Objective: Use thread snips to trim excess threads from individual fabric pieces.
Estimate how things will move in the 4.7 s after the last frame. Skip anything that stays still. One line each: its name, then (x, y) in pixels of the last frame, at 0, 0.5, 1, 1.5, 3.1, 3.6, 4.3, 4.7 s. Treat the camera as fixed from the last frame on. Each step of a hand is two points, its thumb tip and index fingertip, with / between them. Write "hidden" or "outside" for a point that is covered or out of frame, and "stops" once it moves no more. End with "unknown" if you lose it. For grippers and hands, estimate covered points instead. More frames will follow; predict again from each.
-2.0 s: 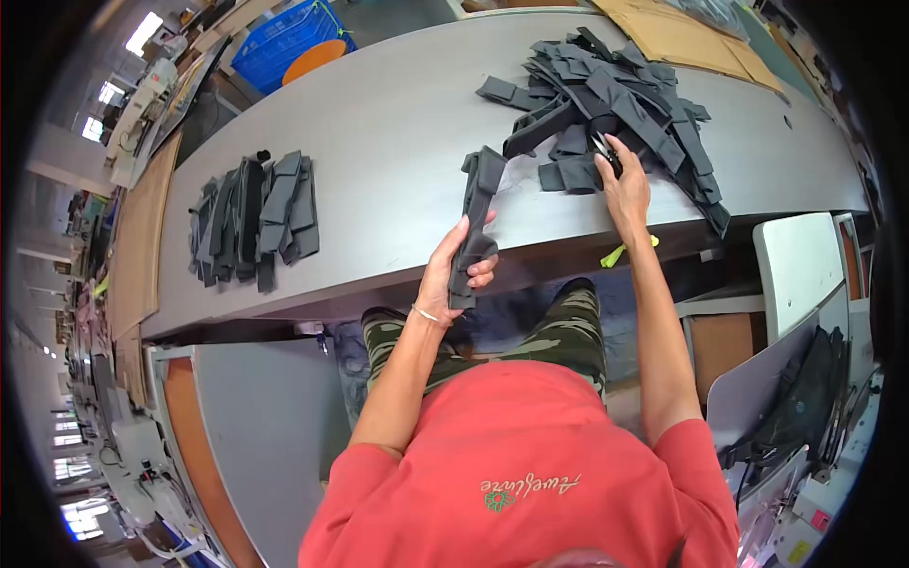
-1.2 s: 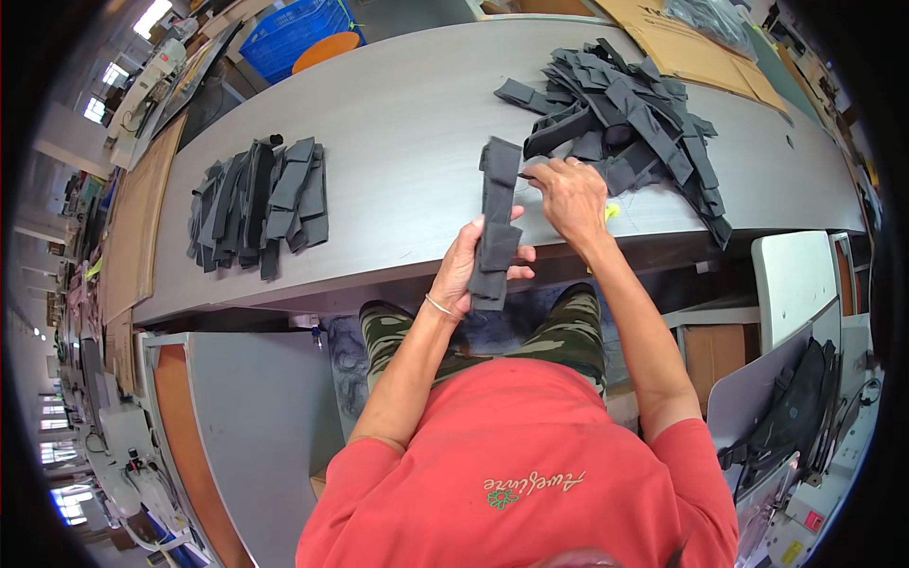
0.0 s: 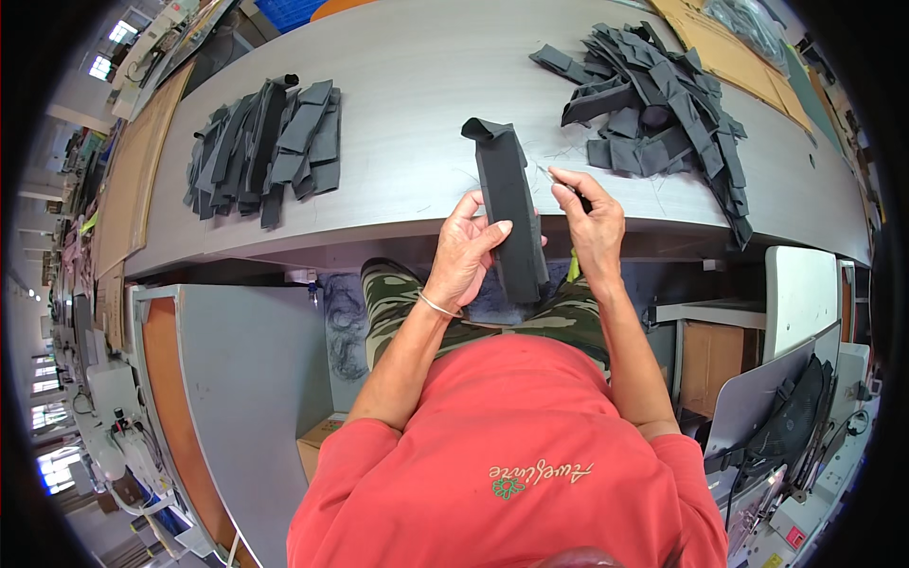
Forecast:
thread snips with yellow-green ribbon: (567, 187) (534, 191) (531, 198) (566, 209) (594, 174) (562, 198) (507, 222) (539, 202)
dark gray stitched fabric strip: (508, 210) (505, 213) (506, 219) (484, 196) (498, 245) (450, 161) (429, 161) (450, 175)
left hand: (510, 222)/(507, 200) (509, 220)/(502, 200) (491, 204)/(499, 198) (490, 211)/(489, 176) (427, 202)/(520, 210) (492, 197)/(488, 145) (462, 183)/(461, 150) (474, 199)/(482, 169)
right hand: (555, 187)/(552, 168) (533, 196)/(529, 174) (528, 205)/(527, 186) (561, 214)/(556, 191) (568, 182)/(568, 158) (528, 205)/(524, 195) (503, 232)/(498, 206) (521, 215)/(520, 188)

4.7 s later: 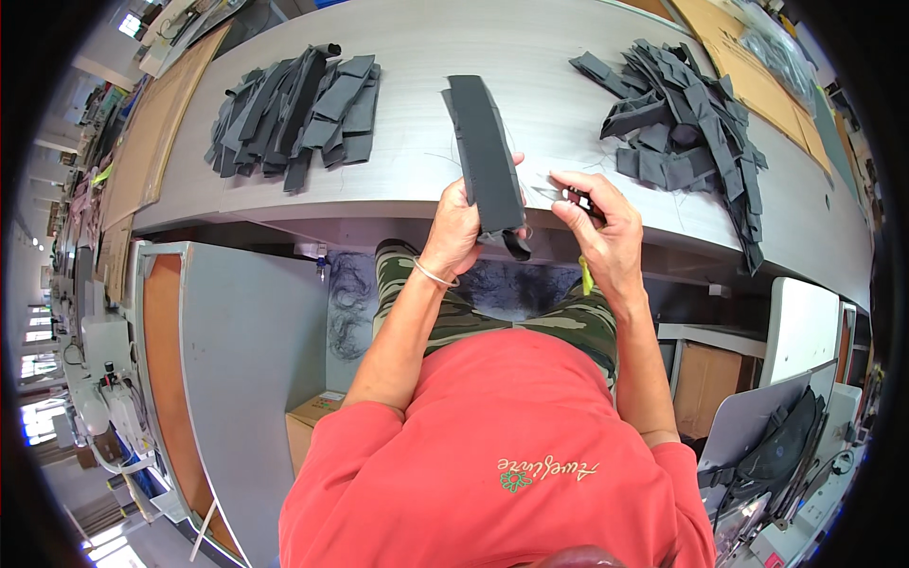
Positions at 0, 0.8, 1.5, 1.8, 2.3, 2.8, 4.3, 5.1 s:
thread snips with yellow-green ribbon: (571, 197) (559, 200) (576, 204) (618, 170) (596, 197) (565, 205) (551, 183) (552, 204)
dark gray stitched fabric strip: (486, 160) (512, 176) (520, 218) (547, 209) (515, 208) (518, 212) (523, 177) (521, 172)
left hand: (507, 186)/(517, 160) (516, 202)/(530, 194) (547, 243)/(540, 213) (521, 232)/(517, 205) (517, 206)/(518, 197) (523, 211)/(521, 205) (511, 216)/(511, 205) (505, 215)/(503, 206)
right hand: (552, 208)/(554, 182) (556, 210)/(553, 187) (566, 205)/(556, 194) (591, 169)/(585, 183) (584, 198)/(589, 172) (564, 215)/(564, 196) (527, 183)/(532, 180) (548, 208)/(542, 192)

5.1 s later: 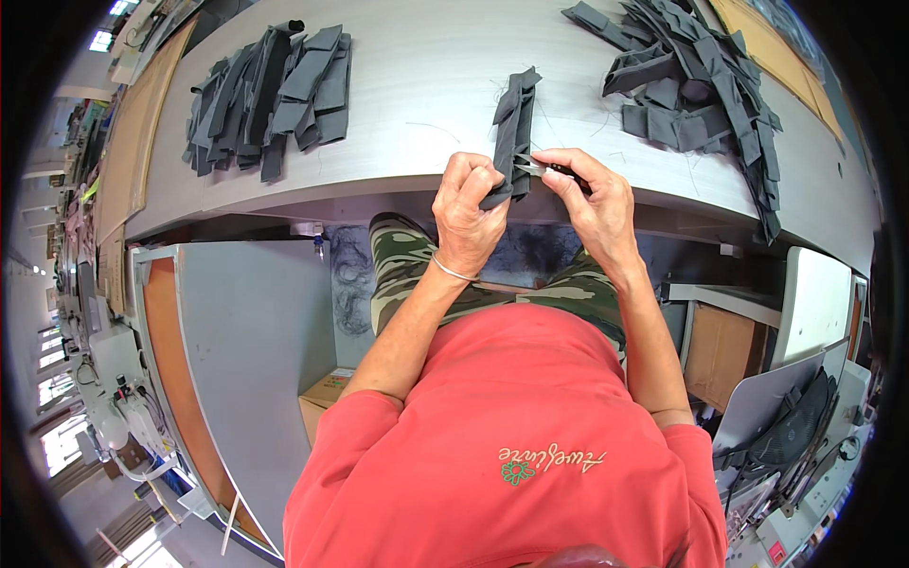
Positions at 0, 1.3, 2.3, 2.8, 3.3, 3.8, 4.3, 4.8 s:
thread snips with yellow-green ribbon: (551, 170) (553, 177) (557, 167) (542, 231) (567, 227) (537, 247) (584, 188) (552, 185)
dark gray stitched fabric strip: (513, 136) (516, 146) (495, 137) (516, 149) (505, 126) (510, 155) (518, 149) (526, 151)
left hand: (499, 184)/(495, 176) (497, 196)/(493, 190) (481, 172)/(483, 159) (493, 159)/(501, 169) (507, 171)/(510, 167) (497, 160)/(501, 173) (518, 181)/(510, 168) (527, 189)/(517, 177)
right hand: (546, 176)/(539, 157) (549, 182)/(550, 172) (543, 173)/(545, 145) (545, 228)/(523, 212) (561, 224)/(544, 206) (544, 243)/(528, 229) (570, 203)/(572, 171) (559, 193)/(555, 173)

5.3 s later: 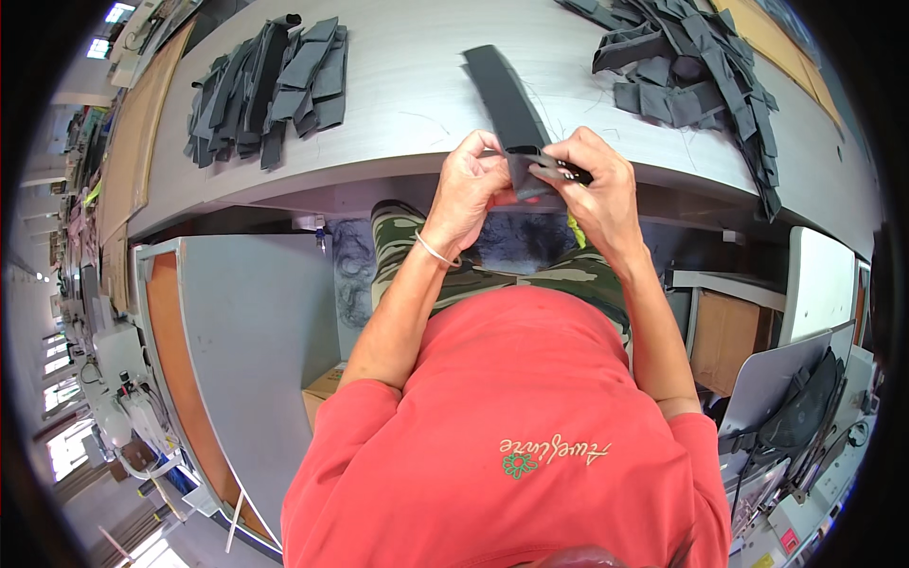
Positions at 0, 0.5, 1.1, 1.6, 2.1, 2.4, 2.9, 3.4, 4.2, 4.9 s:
thread snips with yellow-green ribbon: (558, 168) (587, 167) (593, 167) (530, 222) (556, 182) (531, 187) (596, 165) (576, 165) (579, 171) (563, 175)
dark gray stitched fabric strip: (511, 118) (483, 117) (488, 121) (537, 114) (635, 202) (558, 238) (506, 236) (485, 241) stops
left hand: (516, 156)/(509, 154) (513, 149)/(500, 140) (508, 149)/(497, 135) (509, 158)/(447, 116) (546, 186)/(539, 132) (531, 185)/(531, 171) (532, 167)/(538, 164) (530, 178)/(535, 179) (522, 174)/(530, 177) (516, 173)/(528, 173)
right hand: (548, 176)/(542, 155) (574, 171)/(576, 146) (577, 175)/(583, 157) (547, 204)/(532, 186) (560, 177)/(557, 154) (553, 180)/(547, 168) (574, 175)/(572, 135) (575, 173)/(569, 150) (584, 176)/(578, 158) (571, 183)/(564, 165)

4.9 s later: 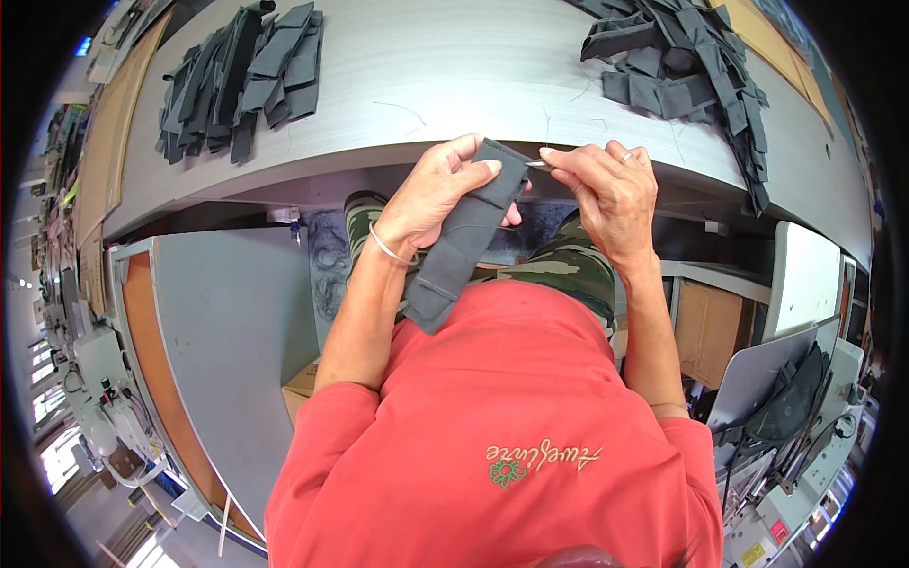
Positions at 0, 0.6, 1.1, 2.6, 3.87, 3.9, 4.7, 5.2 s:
thread snips with yellow-green ribbon: (548, 166) (590, 168) (588, 186) (558, 129) (554, 128) (555, 129) (584, 122) (598, 122)
dark gray stitched fabric strip: (467, 236) (468, 263) (452, 292) (296, 53) (300, 41) stops
dark gray stitched fabric strip: hidden hidden hidden (490, 93) (480, 79) (480, 81) (449, 91) (454, 95)
left hand: (498, 164)/(510, 163) (488, 203)/(505, 166) (487, 226)/(492, 172) (288, 110)/(277, 111) (490, 111)/(519, 143) (496, 109)/(526, 139) (508, 123)/(513, 133) (504, 151)/(490, 115)
right hand: (556, 174)/(550, 155) (558, 173)/(549, 174) (549, 183)/(535, 185) (531, 129)/(530, 139) (532, 129)/(523, 135) (532, 131)/(523, 138) (562, 124)/(547, 127) (567, 121)/(551, 118)

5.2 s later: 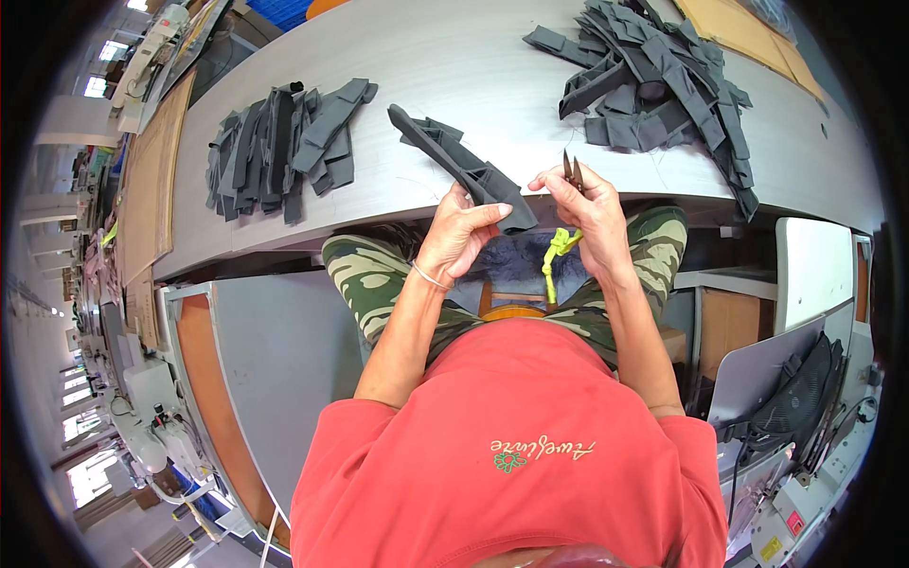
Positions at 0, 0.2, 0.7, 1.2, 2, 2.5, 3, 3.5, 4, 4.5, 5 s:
thread snips with yellow-green ribbon: (574, 176) (575, 168) (533, 190) (547, 185) (541, 213) (519, 214) (534, 217) (519, 223) (491, 204) (573, 201) (542, 207)
dark gray stitched fabric strip: (462, 165) (456, 164) (454, 163) (461, 165) (478, 173) (475, 184) (473, 196) (459, 195) (450, 187) (466, 177) (455, 180)
left hand: (505, 208)/(493, 176) (501, 205)/(490, 174) (499, 207)/(486, 175) (504, 210)/(491, 176) (483, 151)/(481, 154) (481, 179)/(475, 180) (481, 192)/(462, 177) (475, 185)/(454, 174) (475, 204)/(431, 152) (501, 207)/(443, 133) (490, 207)/(431, 137)
right hand: (548, 180)/(537, 178) (557, 176)/(565, 140) (532, 194)/(523, 182) (538, 192)/(532, 177) (526, 219)/(519, 182) (528, 223)/(513, 199) (521, 220)/(509, 201) (523, 229)/(513, 214) (506, 220)/(509, 214) (559, 210)/(556, 190) (548, 217)/(547, 201)

